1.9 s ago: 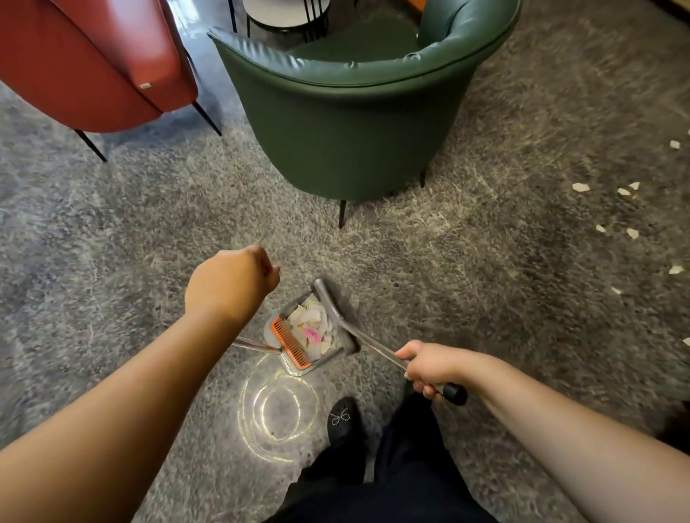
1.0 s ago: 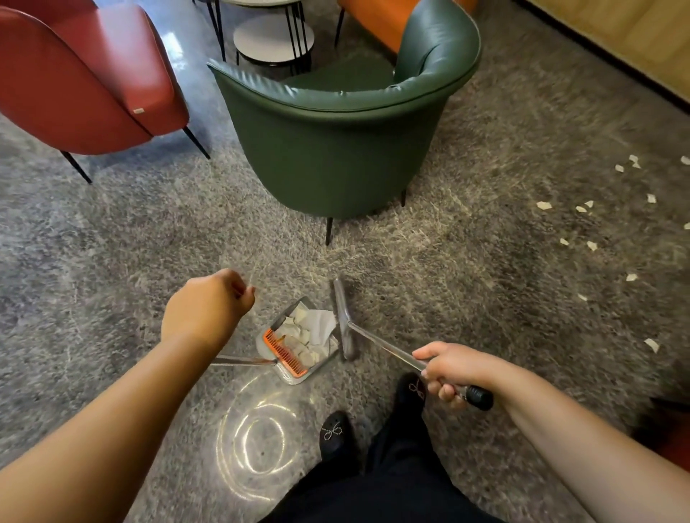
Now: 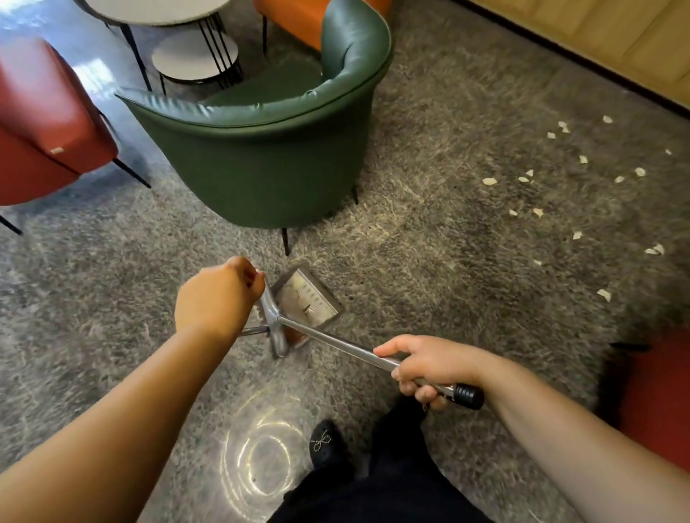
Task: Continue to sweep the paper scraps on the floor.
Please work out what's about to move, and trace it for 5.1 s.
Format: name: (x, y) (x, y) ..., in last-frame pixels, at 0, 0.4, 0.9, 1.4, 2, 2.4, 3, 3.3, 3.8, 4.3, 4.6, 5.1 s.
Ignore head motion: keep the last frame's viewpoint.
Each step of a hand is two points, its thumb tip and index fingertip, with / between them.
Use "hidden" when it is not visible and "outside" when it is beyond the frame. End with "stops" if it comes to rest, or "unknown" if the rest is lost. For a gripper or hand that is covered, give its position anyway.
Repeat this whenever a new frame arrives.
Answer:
grey broom with metal handle: (307, 331) (353, 301) (429, 263) (507, 253) (579, 189) (588, 149) (591, 137) (618, 145) (673, 123) (658, 149) (643, 133) (595, 116)
grey dustpan with orange comb: (302, 307) (318, 307) (395, 279) (495, 219) (533, 189) (545, 151) (533, 107) (554, 99) (621, 88) (619, 84) (601, 87) (591, 85)
large white paper piece: hidden hidden hidden hidden hidden hidden (561, 115) (603, 144) (645, 113) (645, 135) hidden hidden
left hand: (260, 271)/(248, 281) (274, 257)/(262, 266) (350, 227)/(336, 234) (450, 169)/(437, 178) (501, 133)/(482, 143) (511, 94)/(498, 104) (515, 59)/(502, 68) (536, 51)/(524, 59) (594, 46)/(587, 48) (603, 40)/(590, 46) (597, 48)/(586, 49) (593, 46)/(583, 47)
right hand: (396, 372)/(372, 350) (427, 352)/(407, 329) (514, 324)/(494, 303) (575, 315)/(555, 295) (637, 259)/(623, 238) (636, 206)/(629, 189) (627, 189)/(620, 179) (649, 188)/(642, 184) outside (689, 167)/(677, 169) (675, 153)/(662, 151) (632, 138)/(616, 137)

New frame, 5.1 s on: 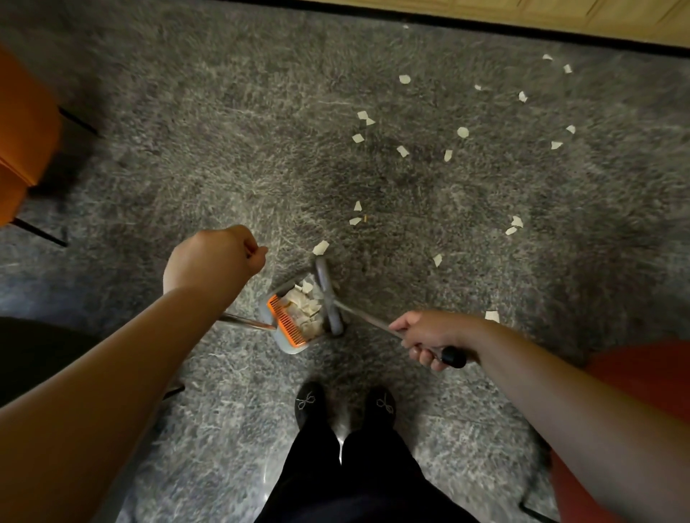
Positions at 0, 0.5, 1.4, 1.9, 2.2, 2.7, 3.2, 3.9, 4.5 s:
grey broom with metal handle: (345, 307) (335, 317) (479, 306) (586, 317) (582, 318) (487, 284) (483, 289) (401, 278) (339, 318)
grey dustpan with orange comb: (299, 315) (285, 323) (359, 305) (424, 291) (437, 288) (429, 287) (397, 296) (335, 297) (319, 310)
large white paper piece: hidden hidden (450, 283) (557, 298) (564, 303) (468, 267) (455, 270) (384, 271) hidden
left hand: (263, 244)/(248, 253) (256, 250)/(242, 258) (355, 233)/(340, 239) (419, 209)/(404, 210) (432, 219)/(414, 220) (406, 233)/(389, 235) (355, 238)/(343, 242) (305, 247)/(290, 255) (304, 248)/(287, 256)
right hand: (406, 341)/(388, 327) (410, 356)/(390, 341) (536, 376)/(523, 350) (637, 381)/(624, 362) (608, 377)/(594, 363) (524, 349)/(514, 328) (522, 357)/(516, 334) (442, 332)/(430, 311) (419, 359)/(399, 334)

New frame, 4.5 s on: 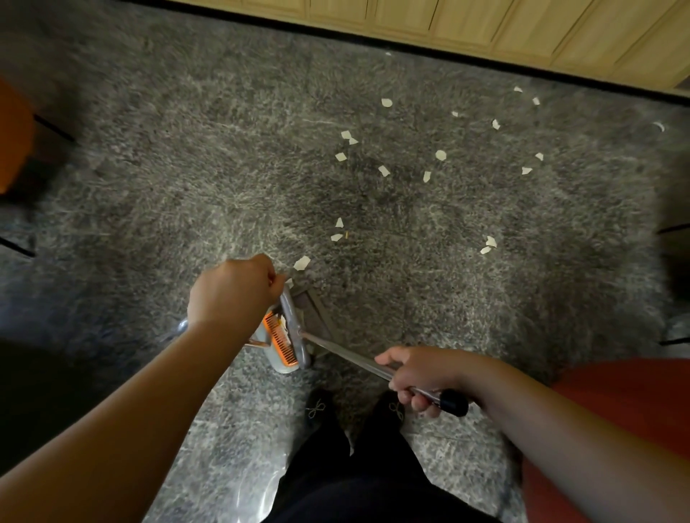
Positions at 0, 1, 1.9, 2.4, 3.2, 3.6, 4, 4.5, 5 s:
grey broom with metal handle: (315, 340) (325, 295) (359, 186) (345, 179) (245, 281) (236, 296) (278, 248) (374, 140) (436, 74)
grey dustpan with orange comb: (295, 332) (256, 332) (250, 226) (229, 232) (195, 282) (186, 312) (228, 252) (321, 133) (359, 62)
large white paper piece: hidden (283, 283) (326, 198) (341, 168) hidden hidden (264, 231) (365, 120) (435, 62)
left hand: (281, 271)/(265, 278) (186, 269)/(175, 283) (170, 191)/(162, 198) (152, 197)/(140, 203) (144, 239)/(132, 248) (125, 263)/(115, 271) (154, 228)/(148, 241) (261, 95)/(253, 108) (311, 14)/(301, 23)
right hand: (392, 381)/(374, 356) (412, 342)/(393, 312) (403, 199)/(392, 191) (390, 189)/(379, 195) (306, 288)/(291, 287) (309, 303)/(289, 303) (352, 274)/(334, 260) (436, 179)/(419, 167) (477, 111)/(468, 108)

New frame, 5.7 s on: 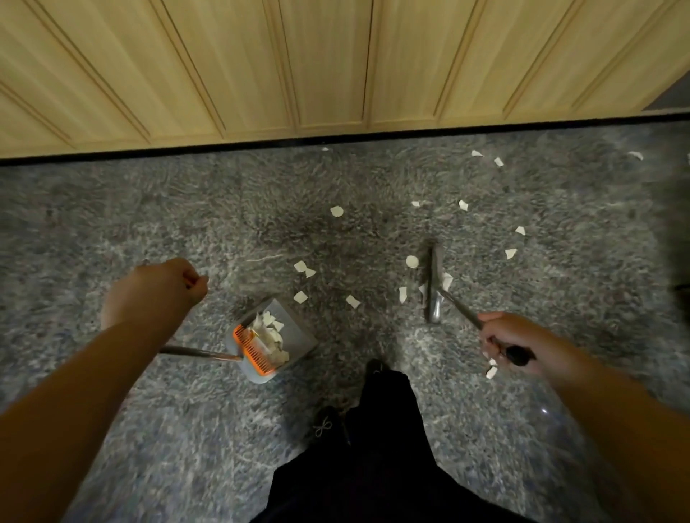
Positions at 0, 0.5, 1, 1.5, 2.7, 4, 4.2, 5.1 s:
grey broom with metal handle: (443, 292) (404, 265) (339, 259) (303, 273) (309, 320) (280, 339) (327, 330) (620, 408)
grey dustpan with orange comb: (270, 340) (269, 308) (254, 313) (242, 328) (215, 358) (236, 364) (277, 354) (550, 383)
large white paper piece: (445, 283) (408, 254) (342, 247) (300, 261) (313, 305) (271, 319) (320, 308) (630, 393)
round paper scrap: (412, 261) (385, 244) (316, 246) hidden (249, 318) hidden hidden hidden
rectangular paper scrap: (353, 302) (353, 302) (353, 302) (353, 302) (334, 323) hidden hidden hidden
left hand: (205, 274)/(190, 282) (217, 262)/(201, 270) (209, 271)/(198, 277) (191, 275)/(181, 285) (167, 303)/(155, 314) (178, 313)/(164, 325) (225, 296)/(214, 304) (555, 328)/(541, 328)
right hand: (485, 340)/(473, 327) (441, 294)/(432, 290) (376, 279)/(367, 282) (351, 297)/(350, 299) (342, 361)/(336, 345) (347, 389)/(333, 364) (384, 391)/(371, 361) (658, 521)/(638, 482)

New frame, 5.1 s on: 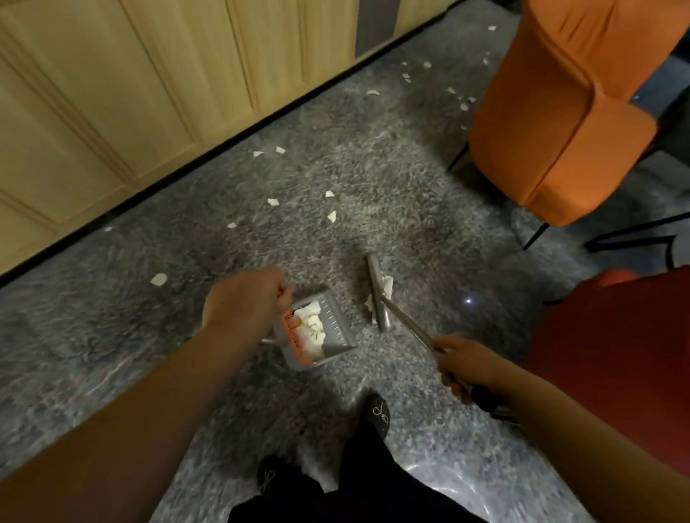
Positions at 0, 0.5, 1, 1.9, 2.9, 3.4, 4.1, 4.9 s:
grey broom with metal handle: (388, 303) (439, 286) (402, 289) (337, 251) (341, 128) (285, 138) (184, 181) (138, 167)
grey dustpan with orange comb: (313, 330) (356, 300) (349, 289) (286, 260) (263, 151) (229, 157) (139, 209) (59, 208)
large white paper piece: (387, 288) (443, 275) (409, 278) (333, 239) (343, 123) (288, 131) (180, 174) (136, 159)
angular paper scrap: (273, 202) (273, 202) (273, 202) (273, 202) (273, 202) (273, 202) (188, 193) (147, 192)
left hand: (289, 285)/(280, 293) (336, 243)/(326, 250) (330, 240)/(321, 244) (231, 223)/(224, 236) (209, 128)/(200, 130) (156, 143)/(152, 149) (49, 210)/(48, 225) outside
right hand: (441, 366)/(425, 346) (484, 331)/(468, 331) (433, 343)/(419, 330) (388, 298)/(373, 284) (365, 141)/(357, 143) (310, 146)/(305, 151) (228, 179)/(216, 187) (172, 158)/(171, 172)

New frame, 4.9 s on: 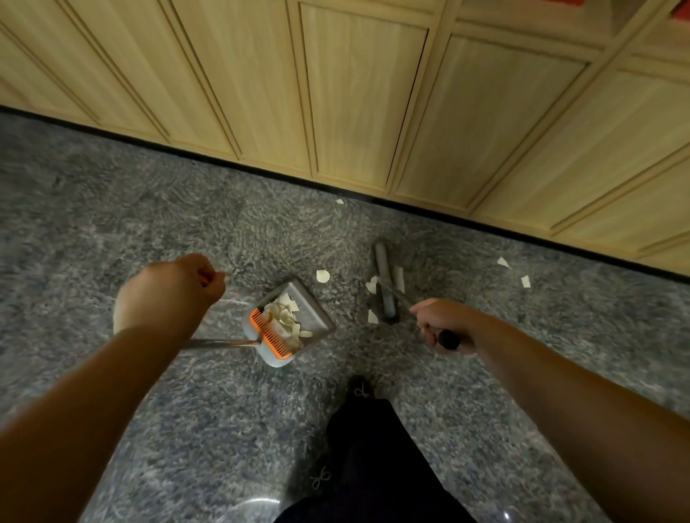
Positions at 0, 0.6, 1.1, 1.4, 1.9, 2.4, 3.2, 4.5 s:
grey broom with metal handle: (391, 289) (363, 270) (312, 277) (286, 294) (286, 277) (325, 222) (344, 177) (316, 140)
grey dustpan with orange comb: (288, 321) (288, 287) (271, 288) (252, 298) (231, 310) (230, 254) (265, 184) (263, 164)
large white paper piece: (399, 280) (368, 258) (315, 264) (281, 278) (306, 245) (331, 214) (350, 158) hidden
rounded paper scrap: (322, 276) (322, 276) (286, 261) hidden hidden hidden hidden hidden
angular paper scrap: (372, 317) (362, 297) hidden hidden hidden hidden hidden hidden
left hand: (224, 272)/(211, 283) (236, 219)/(225, 226) (235, 217)/(223, 223) (222, 222)/(210, 227) (190, 244)/(178, 253) (184, 189)/(172, 196) (226, 127)/(214, 133) (230, 127)/(217, 129)
right hand: (425, 322)/(410, 318) (404, 300)/(390, 304) (350, 319)/(336, 315) (347, 334)/(331, 327) (350, 346)/(331, 329) (370, 270)/(356, 260) (380, 216)/(381, 217) (358, 180)/(358, 178)

